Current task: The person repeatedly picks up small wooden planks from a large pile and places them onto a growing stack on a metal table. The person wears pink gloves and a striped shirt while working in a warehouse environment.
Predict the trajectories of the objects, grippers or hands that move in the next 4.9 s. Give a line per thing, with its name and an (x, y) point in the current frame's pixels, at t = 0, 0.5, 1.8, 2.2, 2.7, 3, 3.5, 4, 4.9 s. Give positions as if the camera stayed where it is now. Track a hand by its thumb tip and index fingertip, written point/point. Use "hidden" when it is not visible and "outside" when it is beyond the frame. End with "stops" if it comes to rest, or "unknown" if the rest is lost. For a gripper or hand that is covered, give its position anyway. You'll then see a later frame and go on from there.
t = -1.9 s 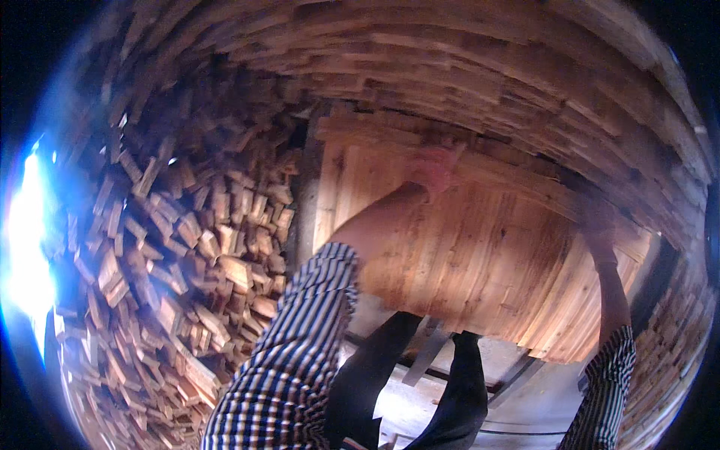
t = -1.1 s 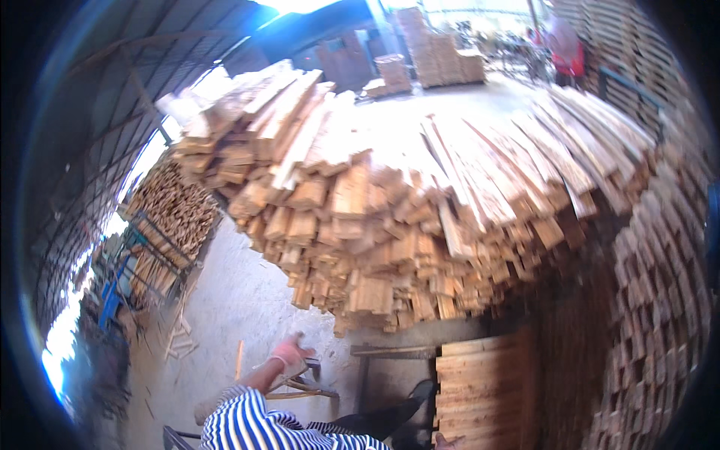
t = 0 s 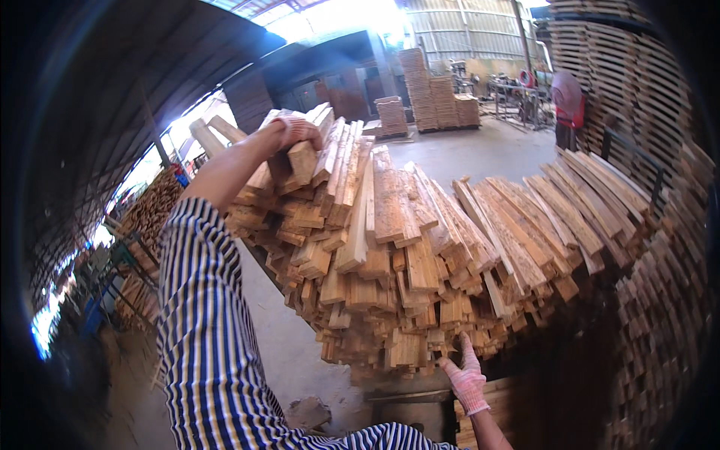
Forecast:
small bundle of wooden planks: (302, 144) (321, 270) outside outside outside outside (481, 408) stops
wooden plank: hidden hidden hidden hidden (480, 432) (475, 432) (498, 446) outside hidden
left hand: (313, 145)/(318, 151) (298, 345)/(264, 257) outside outside (473, 438)/(487, 438) (467, 439)/(481, 437) (484, 448)/(502, 437) outside (396, 415)/(382, 407)
right hand: (444, 363)/(468, 333) (330, 292)/(334, 269) outside outside outside outside outside outside outside

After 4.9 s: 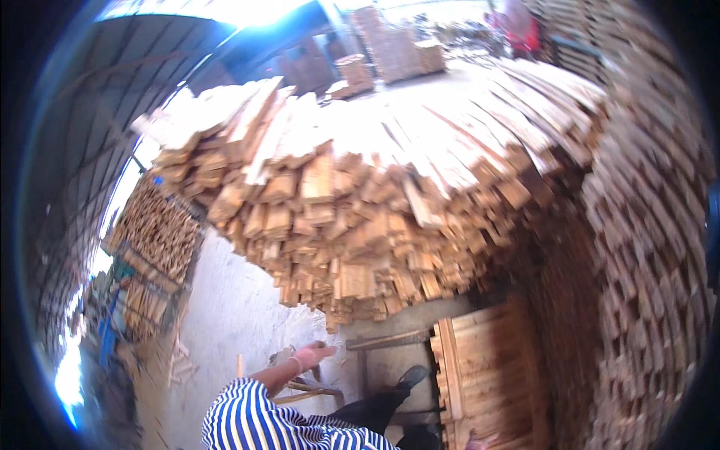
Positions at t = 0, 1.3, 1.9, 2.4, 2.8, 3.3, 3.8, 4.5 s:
large bundle of wooden planks: hidden (169, 129) (182, 111) (185, 115) (181, 143) (222, 198) (352, 263) outside
left hand: (329, 356)/(319, 349) (175, 183)/(150, 141) (156, 108)/(171, 100) (171, 105)/(186, 107) (163, 141)/(189, 144) (228, 252)/(240, 230) (372, 354)/(369, 310) (482, 419)/(476, 431)
right hand: (463, 428)/(491, 428) (204, 141)/(191, 106) (196, 78)/(209, 91) (186, 118)/(211, 88) (180, 132)/(201, 136) (229, 199)/(248, 199) (385, 349)/(405, 281) (484, 437)/(472, 439)

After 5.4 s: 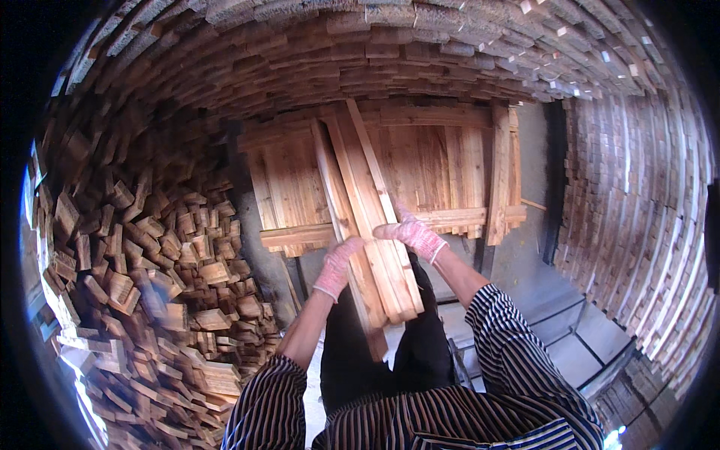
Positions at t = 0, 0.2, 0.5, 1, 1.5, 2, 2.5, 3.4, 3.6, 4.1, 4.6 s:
large bundle of wooden planks: (369, 219) (354, 201) hidden hidden hidden hidden hidden hidden hidden hidden hidden
knotty wooden plank: hidden hidden (299, 180) (268, 191) (265, 183) (257, 192) (258, 185) (254, 185) (257, 179) stops
long pale wooden plank: hidden hidden (314, 191) (308, 190) (376, 190) (479, 176) stops
wide wooden plank: hidden hidden (414, 169) (409, 170) (409, 170) (399, 158) (315, 177) (273, 180) stops
wooden plank: hidden hidden hidden hidden hidden hidden (392, 167) (392, 167) (403, 156) (312, 180) (313, 178)
wooden plank: hidden hidden hidden hidden hidden hidden hidden hidden hidden (416, 168) (345, 176)
left hand: (354, 237)/(357, 235) (328, 213)/(330, 208) (312, 193)/(291, 188) (283, 205)/(255, 200) (280, 207)/(258, 199) (275, 205)/(249, 200) (271, 200)/(250, 189) (271, 204)/(255, 191) (267, 203)/(255, 189) stops
right hand: (375, 233)/(391, 199) (370, 209)/(397, 176) (423, 192)/(441, 170) (331, 209)/(348, 184) (369, 219)/(391, 185) (398, 180)/(412, 156) (306, 196)/(317, 173) (314, 179)/(335, 155) (399, 173)/(414, 148) (312, 177)/(328, 155) (334, 179)/(352, 162)

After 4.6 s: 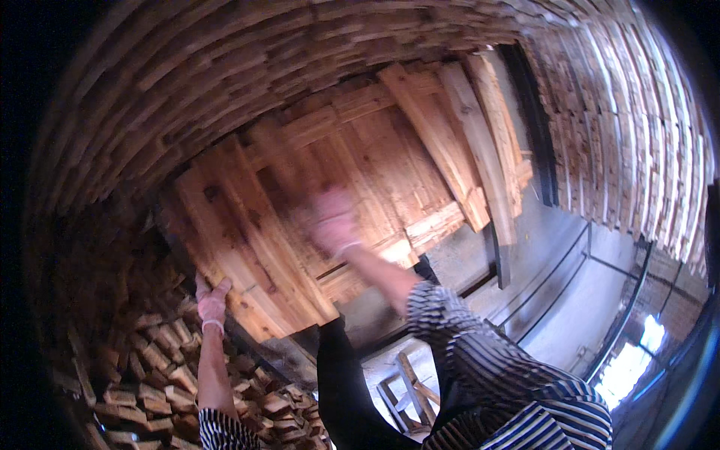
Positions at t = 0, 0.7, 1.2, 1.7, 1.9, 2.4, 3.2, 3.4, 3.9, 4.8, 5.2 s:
long pale wooden plank: (481, 148) (481, 148) (481, 148) (481, 148) (481, 148) (481, 148) (481, 148) (481, 148) (468, 138) hidden hidden
wooden plank: (315, 208) (296, 218) (296, 218) (296, 218) (296, 218) (296, 218) (296, 218) (296, 218) (296, 218) hidden hidden
wooden plank: (439, 144) (341, 197) (317, 208) (317, 208) (317, 208) (317, 208) (317, 208) (317, 208) (317, 208) hidden hidden
light wooden plank: (501, 129) (501, 129) (494, 115) (472, 146) (358, 170) (340, 195) (340, 195) (340, 195) (340, 195) hidden hidden
wooden plank: hidden hidden hidden (506, 118) (506, 118) (501, 120) (359, 173) (353, 182) (365, 176) hidden hidden
left hand: (227, 281)/(203, 267) (223, 283)/(199, 268) (218, 282)/(188, 268) (294, 250)/(244, 235) (302, 246)/(244, 227) (295, 251)/(241, 234) (306, 242)/(245, 222) (303, 244)/(245, 227) (310, 236)/(257, 217) (366, 394)/(333, 394) outside
right hand: (301, 217)/(316, 184) (335, 203)/(347, 172) (480, 131)/(503, 116) (465, 176)/(476, 145) (362, 207)/(369, 175) (475, 130)/(491, 114) (359, 196)/(370, 160) (351, 198)/(358, 163) (462, 153)/(472, 122) (310, 244)/(276, 217) (393, 308)/(361, 277)

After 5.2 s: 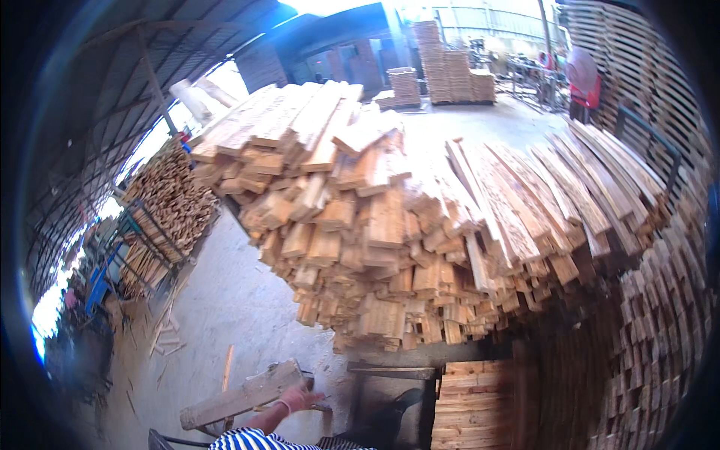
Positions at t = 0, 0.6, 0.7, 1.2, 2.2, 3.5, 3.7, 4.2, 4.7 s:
bundle of uneven wooden planks: hidden (312, 117) (312, 117) (315, 121) (322, 151) (497, 401) (512, 394) (489, 422) (483, 428)
left hand: (319, 396)/(306, 380) (264, 226)/(240, 184) (281, 206)/(256, 155) (334, 178)/(321, 122) (358, 271)/(327, 203) (481, 424)/(481, 421) (474, 410)/(479, 405) (482, 415)/(476, 414) (483, 429)/(477, 420)
right hand: (443, 443)/(461, 435) (420, 260)/(455, 224) (375, 166)/(422, 142) (367, 126)/(379, 136) (404, 186)/(370, 199) (473, 427)/(501, 426) (477, 421)/(499, 425) (472, 449)/outside outside

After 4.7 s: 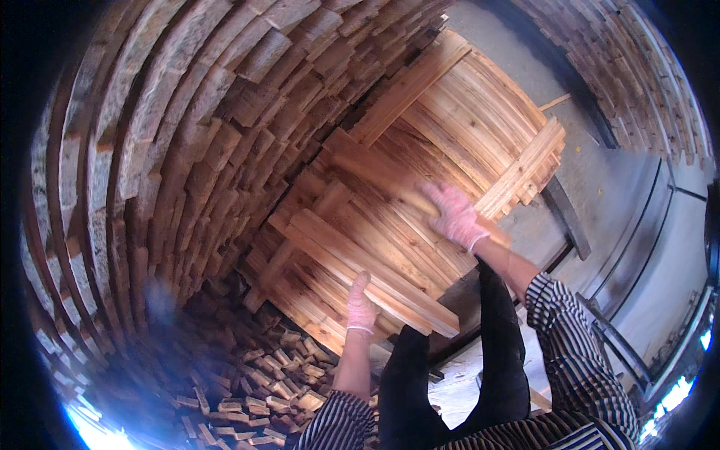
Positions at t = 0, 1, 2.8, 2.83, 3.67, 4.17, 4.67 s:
bundle of uneven wooden planks: (366, 270) (406, 202) hidden hidden hidden hidden hidden
left hand: (366, 271)/(366, 268) (394, 210)/(414, 209) (423, 237)/(380, 218) (411, 246)/(367, 232) unknown
right hand: (429, 215)/(426, 179) (426, 230)/(424, 195) (468, 162)/(465, 125) (464, 175)/(461, 134) outside unknown

